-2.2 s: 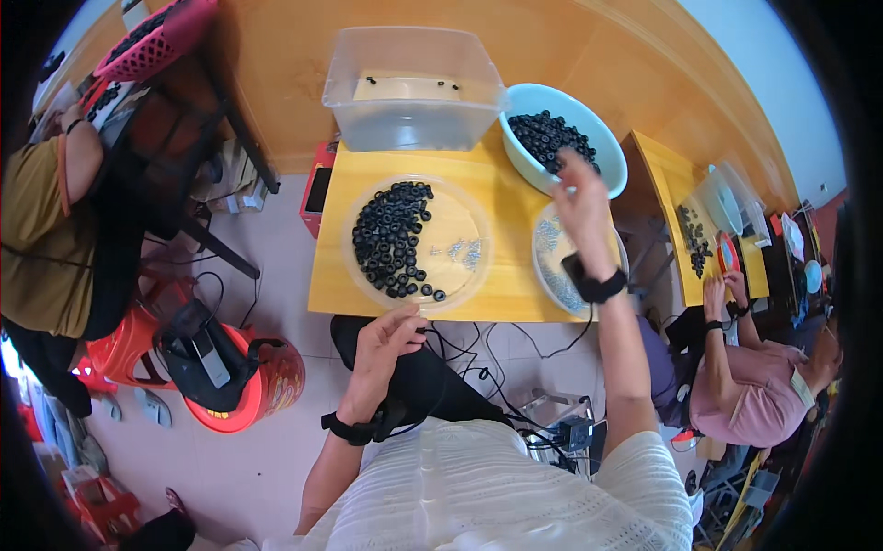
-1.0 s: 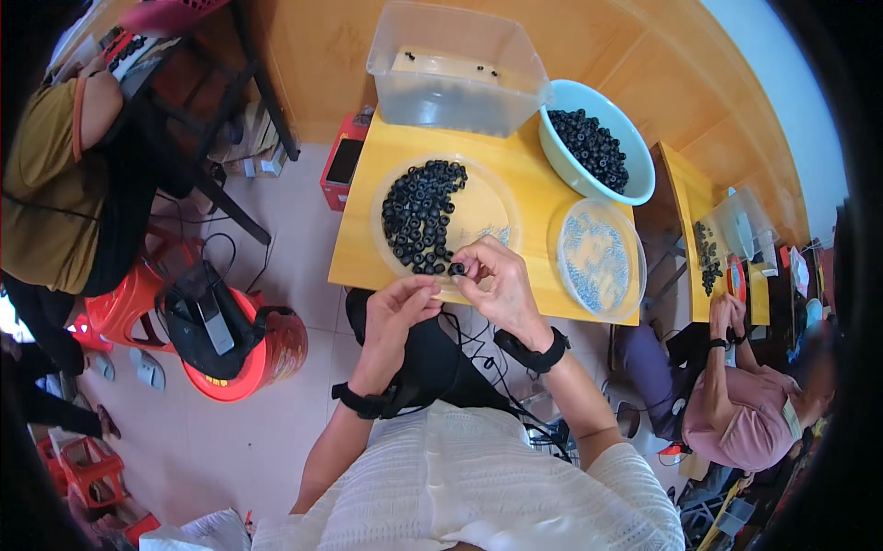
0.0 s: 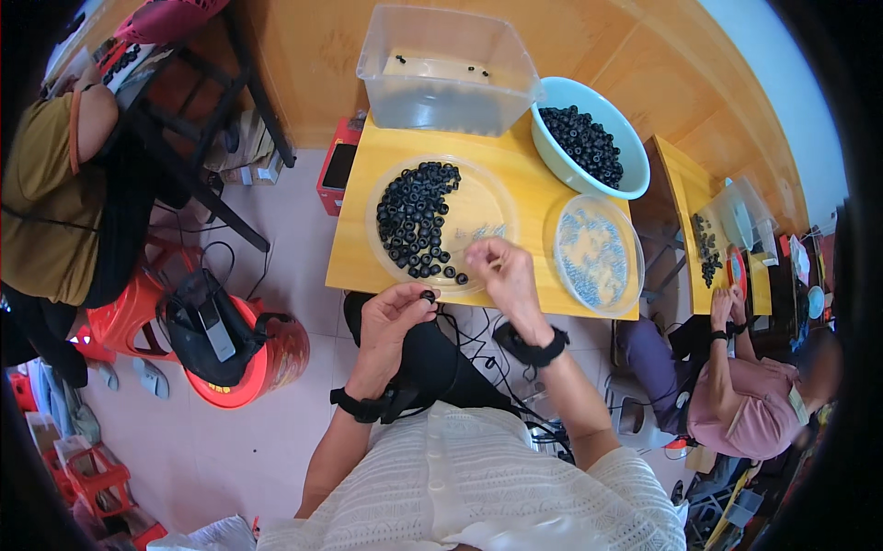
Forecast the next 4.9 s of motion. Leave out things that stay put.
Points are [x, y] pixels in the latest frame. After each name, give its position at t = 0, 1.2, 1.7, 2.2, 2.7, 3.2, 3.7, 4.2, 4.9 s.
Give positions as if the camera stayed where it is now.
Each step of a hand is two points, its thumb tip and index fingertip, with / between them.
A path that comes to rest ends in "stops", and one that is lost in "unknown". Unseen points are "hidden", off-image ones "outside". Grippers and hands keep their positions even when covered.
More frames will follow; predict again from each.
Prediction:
left hand: [424, 301]/[426, 289] [416, 304]/[418, 294] [416, 303]/[418, 293] [413, 305]/[416, 295] [411, 306]/[413, 295] [411, 306]/[413, 295] [416, 307]/[417, 294] [432, 319]/[433, 300] [420, 318]/[423, 302]
right hand: [471, 262]/[471, 261] [487, 213]/[482, 209] [487, 248]/[480, 242] [484, 255]/[479, 249] [476, 264]/[477, 261] [478, 261]/[476, 253] [470, 266]/[467, 256] [445, 312]/[442, 307] [486, 223]/[482, 218]

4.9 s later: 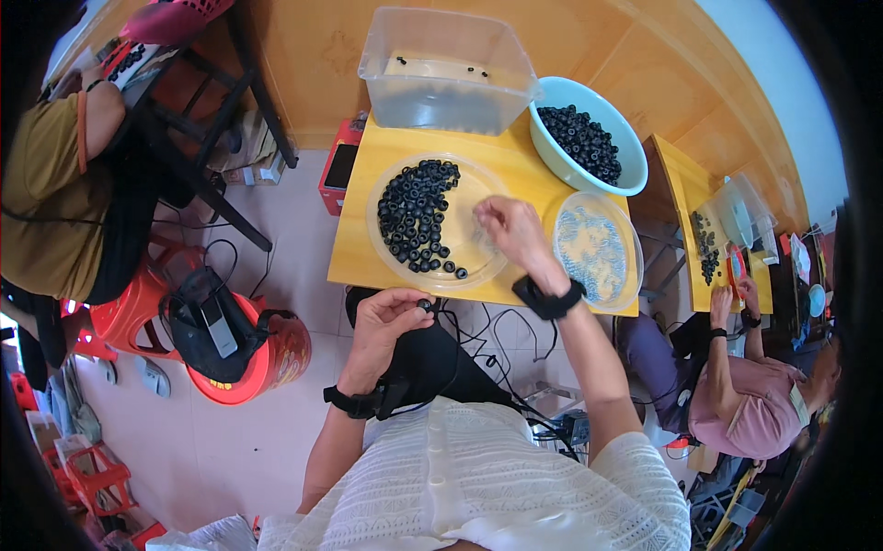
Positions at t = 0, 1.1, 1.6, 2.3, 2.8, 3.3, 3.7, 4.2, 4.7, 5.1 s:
small black plastic wheel: [425, 304] [420, 298] [423, 299] [419, 297] [420, 300] [427, 304] [431, 301] [434, 294] [440, 294] [445, 303]
small black plastic wheel: hidden [463, 229] [433, 301] [449, 292] [440, 299] [432, 303] [435, 301] [437, 295] [444, 297] [449, 306]
left hand: [421, 312]/[424, 295] [415, 306]/[419, 290] [420, 306]/[420, 289] [414, 304]/[414, 289] [415, 306]/[417, 290] [427, 311]/[426, 296] [431, 310]/[430, 294] [434, 300]/[433, 290] [432, 300]/[433, 293] [440, 306]/[446, 301]
right hand: [486, 219]/[482, 214] [470, 233]/[462, 224] [444, 295]/[436, 277] [452, 294]/[439, 291] [446, 302]/[438, 293] [446, 306]/[436, 294] [446, 299]/[440, 288] [448, 297]/[448, 293] [442, 306]/[449, 293] [451, 311]/[455, 303]

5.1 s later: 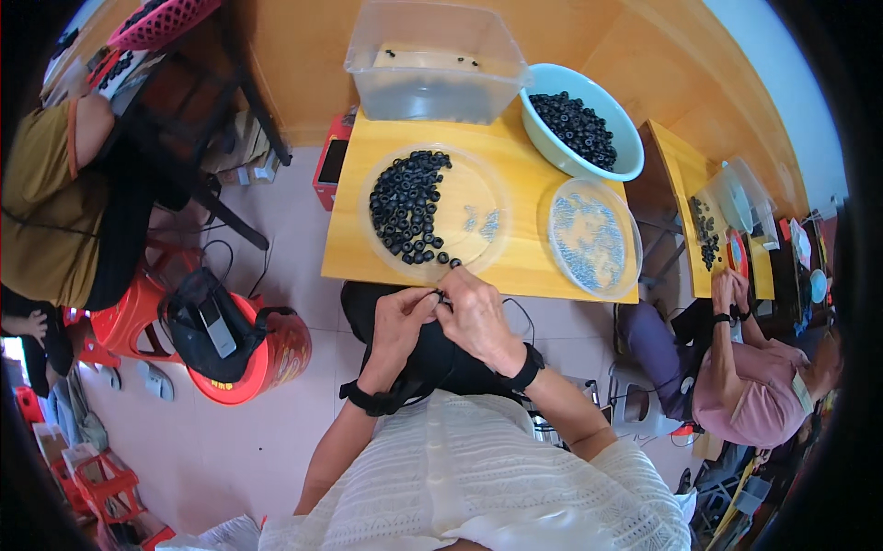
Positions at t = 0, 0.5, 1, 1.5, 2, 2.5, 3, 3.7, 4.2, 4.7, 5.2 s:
left hand: [434, 298]/[440, 292] [433, 298]/[441, 292] [431, 303]/[437, 293] [428, 300]/[430, 287] [429, 297]/[430, 287] [428, 305]/[442, 322] [429, 306]/[442, 321] [418, 301]/[431, 298] [418, 299]/[430, 295] [463, 238]/[455, 225] [470, 229]/[469, 226]
right hand: [445, 302]/[449, 294] [444, 303]/[449, 295] [443, 301]/[448, 296] [441, 295]/[441, 288] [441, 306]/[443, 281] [439, 319]/[445, 306] [441, 322]/[446, 316] [521, 165]/[521, 156] [474, 208]/[472, 199] [477, 216]/[472, 213] [477, 225]/[475, 220]

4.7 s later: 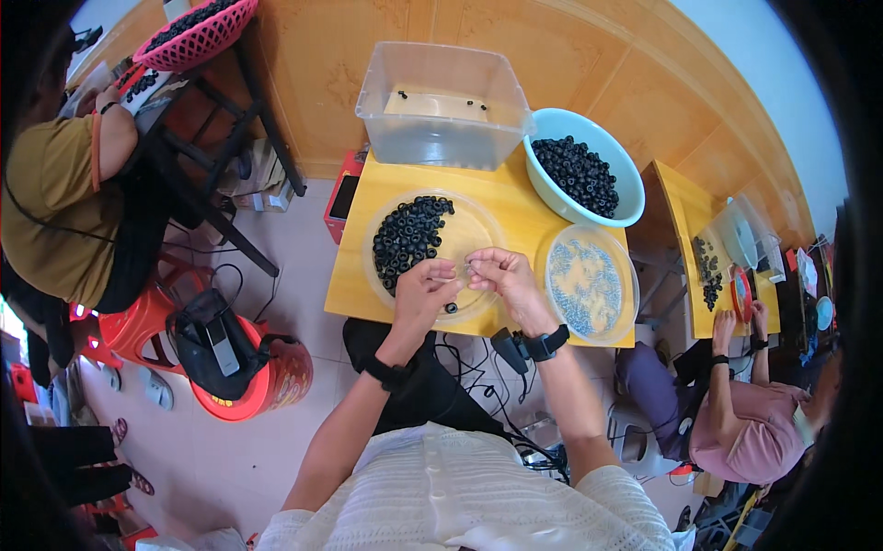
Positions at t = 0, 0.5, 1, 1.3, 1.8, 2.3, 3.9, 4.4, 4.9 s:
left hand: [461, 284]/[455, 270] [468, 275]/[469, 271] [461, 262]/[464, 272] [468, 261]/[470, 273] [462, 263]/[467, 278] [459, 255]/[464, 244] [435, 295]/[442, 291] [429, 294]/[435, 290] [414, 297]/[425, 296]
right hand: [475, 263]/[471, 259] [476, 271]/[473, 266] [485, 272]/[483, 260] [472, 273]/[472, 265] [472, 275]/[472, 270] [503, 245]/[501, 245] [513, 264]/[511, 258] [461, 223]/[459, 218] [453, 266]/[445, 264]

